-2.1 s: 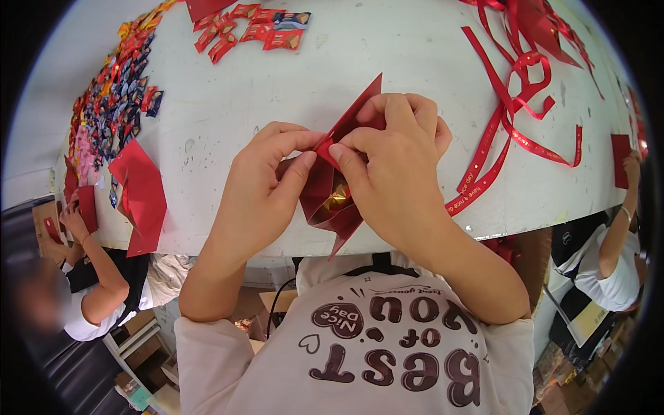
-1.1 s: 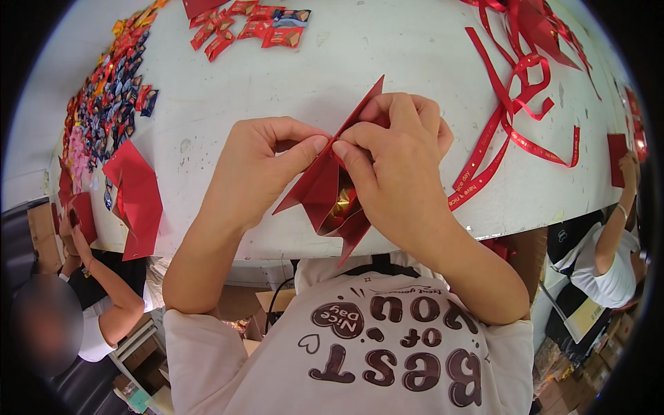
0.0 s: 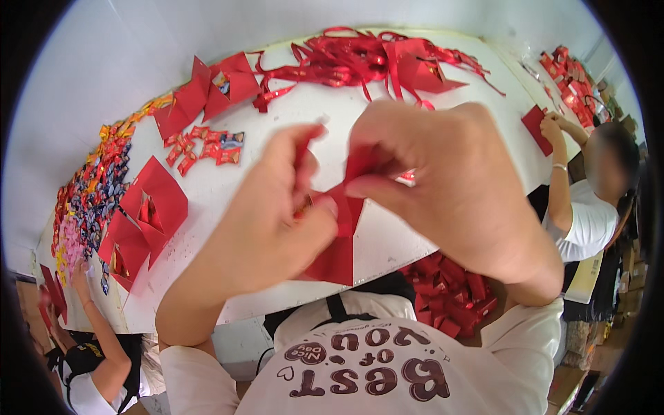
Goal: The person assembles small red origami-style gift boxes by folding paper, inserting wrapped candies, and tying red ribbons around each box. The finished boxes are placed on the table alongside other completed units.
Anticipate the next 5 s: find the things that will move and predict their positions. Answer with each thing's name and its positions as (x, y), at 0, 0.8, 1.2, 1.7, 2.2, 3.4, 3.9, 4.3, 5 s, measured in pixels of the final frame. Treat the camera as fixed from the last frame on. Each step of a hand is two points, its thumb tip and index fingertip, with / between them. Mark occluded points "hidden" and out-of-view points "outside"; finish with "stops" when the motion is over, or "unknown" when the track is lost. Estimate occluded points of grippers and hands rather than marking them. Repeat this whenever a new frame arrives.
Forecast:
red paper gift box: (332, 244) (333, 239) (343, 217) (333, 208) (337, 211) (336, 214) (345, 218) (343, 223) (341, 227)
red satin ribbon: (355, 171) (341, 215) (331, 179) (333, 206) (340, 210) (345, 217) (348, 209) (355, 213) (355, 213)
left hand: (334, 200)/(320, 139) (324, 191)/(338, 167) (243, 150)/(263, 155) (221, 152)/(225, 167) (325, 219)/(314, 225) (337, 224)/(343, 210) (336, 216)/(345, 216) (338, 219)/(346, 217) (344, 217)/(352, 221)
right hand: (376, 172)/(373, 157) (355, 145)/(337, 146) (435, 157)/(428, 163) (418, 199)/(416, 201) (359, 211)/(368, 210) (344, 216)/(345, 208) (364, 225)/(368, 192) (384, 212)/(371, 241) (364, 251)/(359, 230)

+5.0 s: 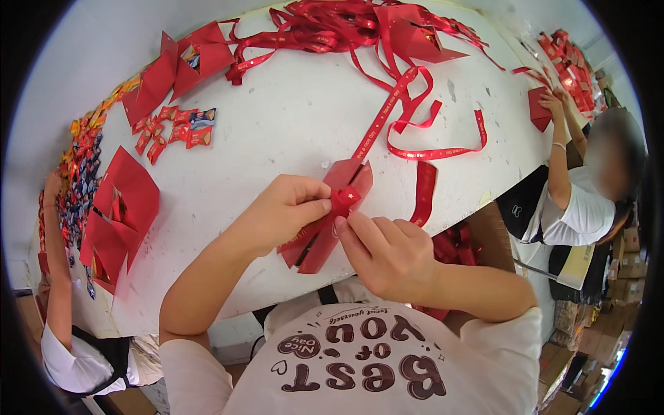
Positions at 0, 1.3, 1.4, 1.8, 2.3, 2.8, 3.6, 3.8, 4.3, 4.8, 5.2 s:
red satin ribbon: (343, 199) (316, 215) (315, 216) (320, 214) (319, 207) hidden hidden hidden hidden hidden hidden
red paper gift box: (105, 249) (105, 249) (105, 249) (105, 249) (105, 249) (105, 249) (188, 259) (247, 213) (289, 236) (270, 252) (289, 240)
red paper gift box: (128, 194) (128, 194) (128, 194) (128, 194) (128, 194) (128, 194) (293, 172) (485, 128) (506, 106) stops
left hand: (331, 203)/(340, 208) (282, 204)/(287, 195) (286, 202)/(286, 197) (280, 206)/(280, 204) (166, 241)/(170, 225) (118, 290)/(105, 274) (208, 321)/(202, 298) (252, 288)/(253, 263) (297, 311)/(297, 288) (279, 271)/(263, 234) (276, 267)/(267, 241)
right hand: (355, 243)/(349, 220) (348, 213)/(344, 212) (346, 215)/(346, 216) (357, 209)/(361, 213) (354, 172)/(327, 154) (508, 282)/(514, 274) (392, 204)/(382, 185) (519, 191)/(521, 177) (306, 168)/(303, 140) (305, 290)/(291, 257) (319, 248)/(307, 223)

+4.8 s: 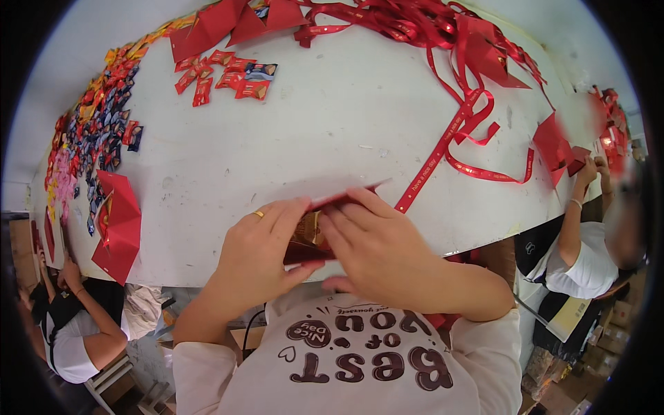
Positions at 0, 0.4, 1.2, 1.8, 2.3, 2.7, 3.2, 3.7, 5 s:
red paper gift box: (314, 230) (336, 222) (313, 207) (291, 212) (302, 201) (303, 200) (306, 200) (308, 199) (281, 228)
red satin ribbon: (479, 173) (479, 173) (415, 199) (378, 170) (394, 226) (334, 254) (333, 274) (332, 272) (325, 261)
left hand: (314, 251)/(309, 210) (312, 247)/(311, 218) (285, 219)/(280, 199) (270, 229)/(262, 213) (282, 213)/(279, 192) (279, 219)/(283, 198) (277, 222)/(284, 209) (276, 225)/(285, 206) (255, 201)/(266, 187)
right hand: (338, 277)/(333, 240) (360, 237)/(357, 209) (429, 210)/(423, 200) (369, 169)/(374, 166) (399, 200)/(390, 183) (320, 234)/(314, 245) (303, 229)/(307, 246) (302, 227)/(303, 241) (281, 190)/(295, 195)

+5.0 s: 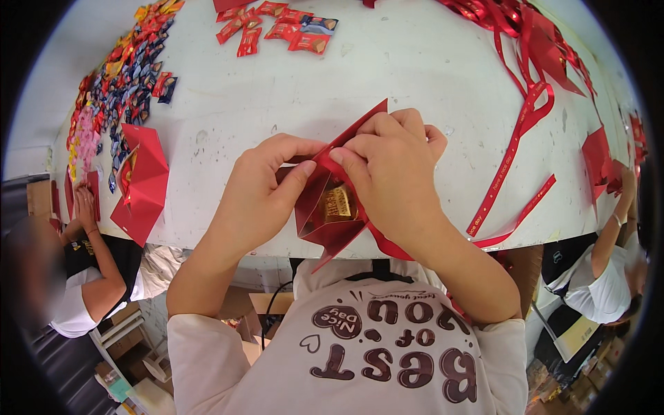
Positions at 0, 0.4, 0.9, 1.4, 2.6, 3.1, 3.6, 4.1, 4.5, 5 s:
red paper gift box: (334, 197) (328, 203) (378, 195) (519, 328) (480, 215) (439, 164) (434, 163) (446, 168) (435, 188) (430, 193)
red satin ribbon: (382, 241) (378, 242) (370, 194) (522, 325) (502, 141) (438, 159) (445, 162) (430, 181) (452, 176) (441, 190)
left hand: (309, 163)/(322, 149) (313, 152)/(319, 154) (179, 89)/(199, 99) (79, 24)/outside (409, 87)/(433, 87) (290, 58)/(291, 59) (419, 167)/(398, 195) (400, 196)/(396, 215) (434, 196)/(441, 188) (423, 187)/(432, 183)
right hand: (340, 154)/(353, 161) (335, 161)/(348, 162) (452, 232)/(462, 152) (561, 283)/(567, 276) (561, 146)/(547, 154) (532, 164)/(533, 175) (466, 167)/(466, 170) (478, 176)/(473, 149) (450, 178)/(459, 165) (464, 181)/(451, 217)

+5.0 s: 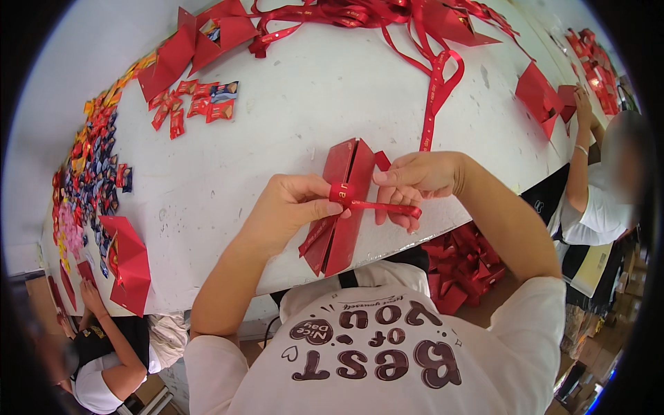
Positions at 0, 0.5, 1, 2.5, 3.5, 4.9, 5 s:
red paper gift box: (339, 207) (346, 199) (354, 201) (335, 194) hidden hidden hidden
red satin ribbon: (351, 201) (338, 209) (365, 188) (338, 190) hidden hidden hidden
red paper gift box: (128, 264) (128, 264) (128, 264) (128, 264) (248, 217) (324, 199) (323, 197)
red satin ribbon: (432, 106) (432, 106) (432, 106) (432, 106) (432, 106) (428, 153) (422, 160)
left hand: (336, 204)/(345, 197) (354, 196)/(364, 195) (349, 197)/(349, 187) (164, 215)/(156, 158) (228, 295)/(227, 281) (298, 223)/(291, 198) (297, 222)/(290, 197)
right hand: (373, 184)/(382, 219) (376, 212)/(374, 202) (377, 205)/(383, 186) (398, 165)/(381, 109) (413, 182)/(420, 148) (414, 256)/(411, 249) (413, 260)/(411, 251)

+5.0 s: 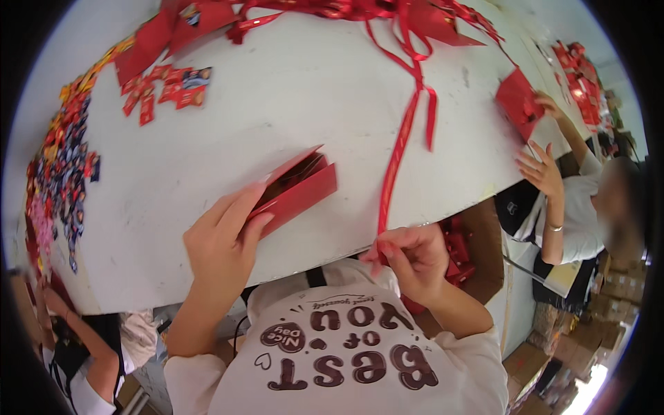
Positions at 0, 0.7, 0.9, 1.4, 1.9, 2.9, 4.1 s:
red paper gift box: (292, 190) (291, 182) (291, 184) (288, 191) (295, 191) (308, 223) (312, 219)
red satin ribbon: (399, 150) (355, 194) (307, 255) (313, 252) (315, 259) (329, 228) (316, 218)
left hand: (263, 215)/(256, 189) (261, 215)/(268, 199) (266, 220)/(273, 203) (272, 230)/(274, 207) (271, 215)/(277, 214) (248, 205)/(255, 184) (252, 211)/(261, 189)
right hand: (385, 257)/(382, 248) (307, 224)/(299, 237) (293, 220)/(283, 233) (291, 221)/(284, 235) (286, 226)/(285, 239) (276, 205)/(283, 198) (268, 202)/(283, 177)

